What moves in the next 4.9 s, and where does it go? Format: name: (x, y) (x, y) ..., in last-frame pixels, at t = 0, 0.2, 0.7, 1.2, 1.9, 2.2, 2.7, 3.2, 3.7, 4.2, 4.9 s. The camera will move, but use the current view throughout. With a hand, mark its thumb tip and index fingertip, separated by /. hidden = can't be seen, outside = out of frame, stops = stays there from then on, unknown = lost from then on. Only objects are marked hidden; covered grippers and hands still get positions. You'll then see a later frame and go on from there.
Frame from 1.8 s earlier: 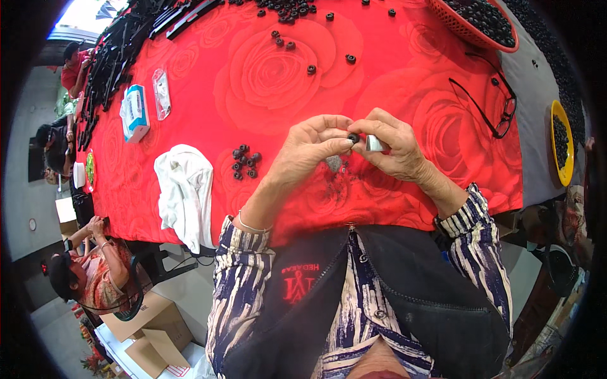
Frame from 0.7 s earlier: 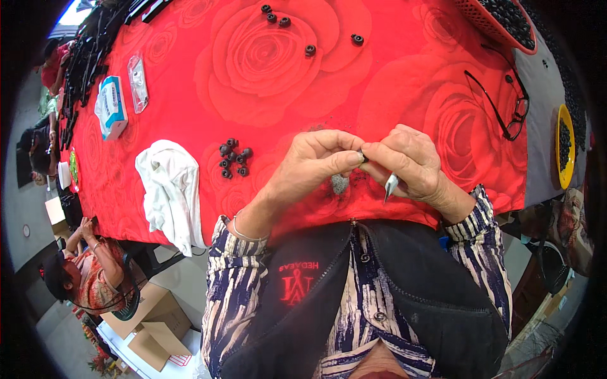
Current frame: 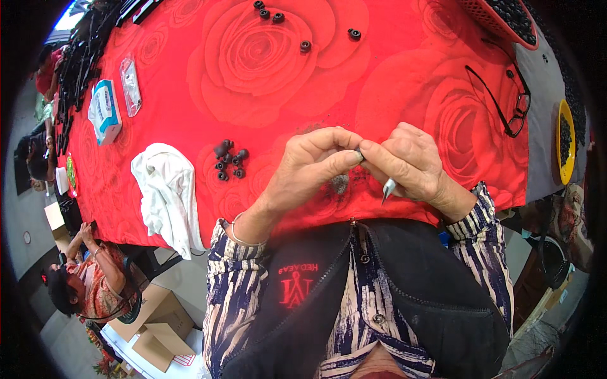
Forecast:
small metal trimming knife: (389, 189) (390, 190) (394, 144) (371, 136) (370, 138) (369, 139) (381, 133) (389, 168) (392, 172) (383, 120) (368, 135)
black plastic bead: (359, 154) (362, 149) (356, 145) (360, 150) (361, 151) (360, 152) (357, 141) (365, 143) (363, 144) (357, 140) (359, 146)
left hand: (355, 157)/(364, 149) (357, 154)/(366, 147) (350, 150)/(358, 142) (352, 154)/(362, 145) (352, 152)/(361, 145) (351, 149)/(361, 147) (341, 134)/(353, 132) (351, 138)/(364, 137) (351, 139)/(362, 137) (345, 137)/(356, 130) (347, 141)/(357, 137)
right hand: (375, 166)/(366, 145) (383, 168)/(371, 145) (385, 158)/(381, 133) (375, 144)/(368, 134) (373, 145)/(367, 136) (373, 147)/(367, 137) (379, 144)/(373, 126) (367, 152)/(367, 135) (362, 151)/(371, 141) (378, 129)/(374, 121) (372, 142)/(367, 133)

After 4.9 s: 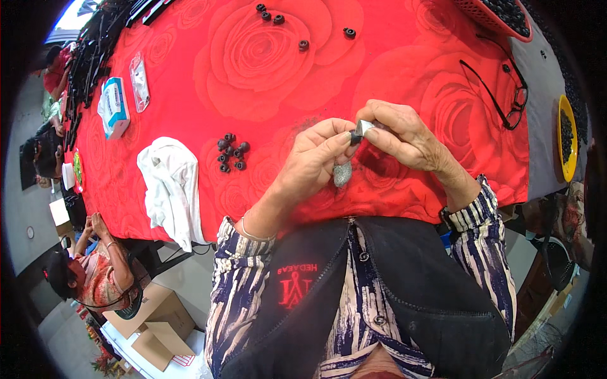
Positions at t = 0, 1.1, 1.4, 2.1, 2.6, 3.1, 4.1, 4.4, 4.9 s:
small metal trimming knife: (365, 127) (372, 130) (367, 129) (384, 131) (386, 146) (384, 167) (362, 128) stops
black plastic bead: (356, 137) hidden hidden (248, 154) stops
black plastic bead: (303, 45) (303, 45) (303, 45) (358, 130) (360, 144) (353, 137) stops
gray steel wool wad: (342, 173) hidden hidden (334, 159) (334, 173) (338, 173) (340, 175) stops
left hand: (344, 134)/(354, 130) (245, 106)/(233, 102) (305, 51)/(291, 44) (349, 134)/(349, 121) (346, 138)/(360, 139) (345, 137)/(356, 131) stops
right hand: (369, 134)/(364, 126) (366, 142)/(367, 127) (364, 142)/(364, 125) (365, 141)/(362, 119) (362, 153)/(357, 133) (365, 152)/(358, 130) (367, 122)/(364, 122) stops

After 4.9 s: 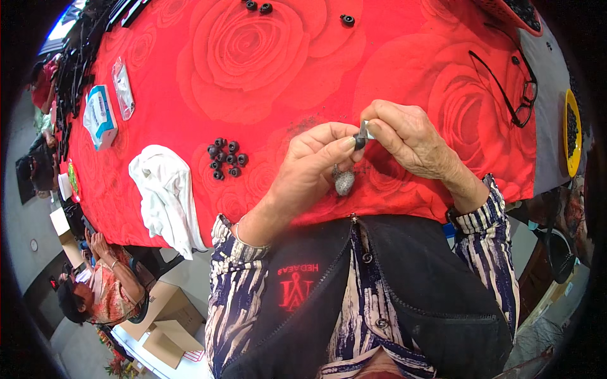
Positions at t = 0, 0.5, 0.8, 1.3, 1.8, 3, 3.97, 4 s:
small metal trimming knife: (366, 131) (361, 150) (373, 119) (367, 124) (367, 125) (383, 124) (397, 170) (397, 170)
black plastic bead: (359, 142) (344, 128) (354, 134) (360, 137) (359, 137) (340, 120) (366, 139) (366, 139)
gray steel wool wad: (344, 182) (336, 172) (340, 175) (345, 174) (342, 177) (333, 165) (349, 179) (348, 180)
left hand: (346, 139)/(359, 134) (334, 124)/(348, 123) (339, 132)/(351, 126) (346, 135)/(358, 128) (347, 136)/(359, 129) (333, 121)/(348, 119) (351, 133)/(370, 131) (352, 133)/(370, 131)
right hand: (371, 123)/(369, 126) (366, 139)/(366, 136) (377, 112)/(372, 115) (371, 118)/(369, 120) (371, 119)/(369, 120) (374, 134)/(373, 124) (368, 151)/(373, 135) (368, 151)/(374, 137)

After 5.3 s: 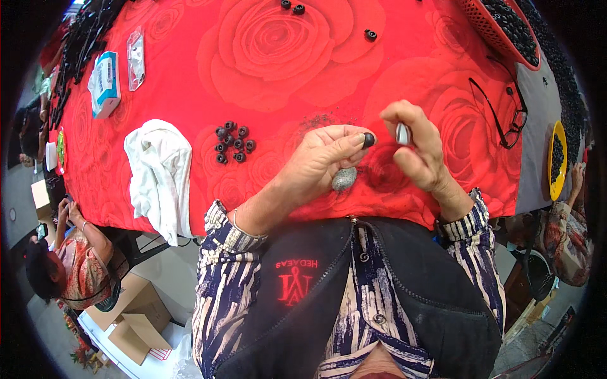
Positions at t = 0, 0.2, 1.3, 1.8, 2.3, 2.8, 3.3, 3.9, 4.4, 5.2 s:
small metal trimming knife: (403, 134) (385, 130) (378, 128) (378, 130) (390, 148) (396, 147) (402, 149) (401, 150) (399, 157) (407, 150)
right hand: (390, 146)/(388, 120) (386, 134)/(381, 125) (378, 135)/(376, 126) (377, 137)/(376, 128) (375, 152)/(373, 127) (370, 153)/(369, 134) (371, 153)/(374, 133) (369, 152)/(373, 136) (366, 155)/(373, 137) (372, 149)/(381, 133)

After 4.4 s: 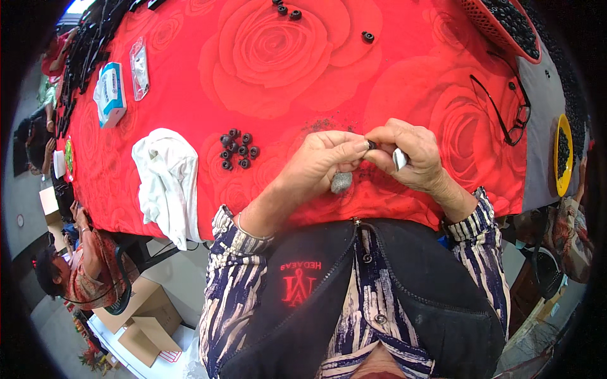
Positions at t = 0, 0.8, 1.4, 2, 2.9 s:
small metal trimming knife: (399, 159) (407, 151) (378, 135) (376, 134) (368, 157)
black plastic bead: (371, 145) (365, 144) (368, 150) (367, 148) (345, 124)
gray steel wool wad: (341, 181) (344, 180) (343, 181) (342, 180) (336, 164)
left hand: (358, 137)/(367, 148) (358, 144)/(367, 141) (360, 149)/(366, 144) (359, 146)/(366, 143) (340, 128)/(352, 127)
right hand: (367, 159)/(373, 140) (372, 152)/(381, 136) (382, 139)/(377, 134) (379, 138)/(377, 135) (373, 155)/(373, 147)

